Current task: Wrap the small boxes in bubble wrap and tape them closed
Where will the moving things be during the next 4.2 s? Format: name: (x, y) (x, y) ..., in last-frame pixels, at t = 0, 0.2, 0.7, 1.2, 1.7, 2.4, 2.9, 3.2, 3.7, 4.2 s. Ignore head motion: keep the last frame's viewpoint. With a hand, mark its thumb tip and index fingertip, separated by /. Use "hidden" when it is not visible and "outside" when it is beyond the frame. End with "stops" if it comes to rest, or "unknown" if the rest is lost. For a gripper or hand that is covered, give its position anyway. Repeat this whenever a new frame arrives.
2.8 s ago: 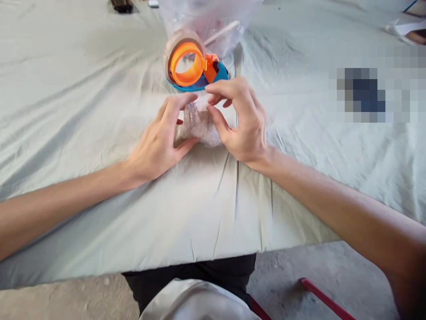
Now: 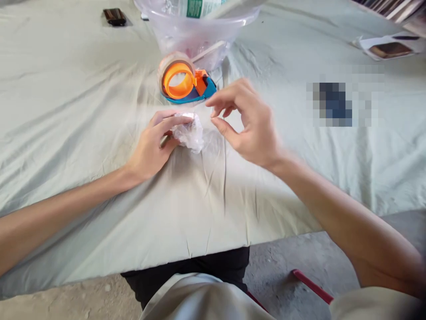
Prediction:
bubble wrap sheet: (188, 132) (188, 133) (189, 134) (188, 134) (194, 135) (189, 138) (186, 137) (195, 134) (195, 125) (194, 135)
small box with red logo: hidden hidden hidden hidden hidden hidden hidden (190, 122) (194, 114) (196, 119)
strip of clear tape: (212, 116) (246, 156) (315, 233) (309, 226) hidden hidden hidden hidden hidden hidden
left hand: (184, 136)/(192, 123) (186, 139)/(193, 122) (186, 141)/(194, 123) (182, 141)/(191, 122) (187, 148)/(192, 134) (194, 154)/(192, 142) (180, 138)/(185, 136) (158, 124)/(168, 125) (169, 144)/(189, 138) (171, 135)/(181, 124)
right hand: (214, 123)/(207, 111) (277, 194)/(255, 160) (313, 228)/(297, 201) (295, 214)/(302, 164) (227, 135)/(211, 125) (198, 148)/(198, 142) (197, 144)/(198, 140) (219, 131)/(222, 133) (205, 150)/(184, 135) (205, 132)/(197, 109)

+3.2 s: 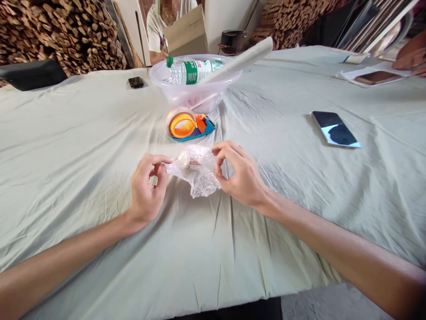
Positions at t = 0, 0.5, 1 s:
left hand: (163, 165)/(171, 165) (174, 180)/(191, 173) (175, 170)/(184, 160)
right hand: (218, 166)/(220, 169) (205, 186)/(185, 174) (205, 166)/(197, 147)

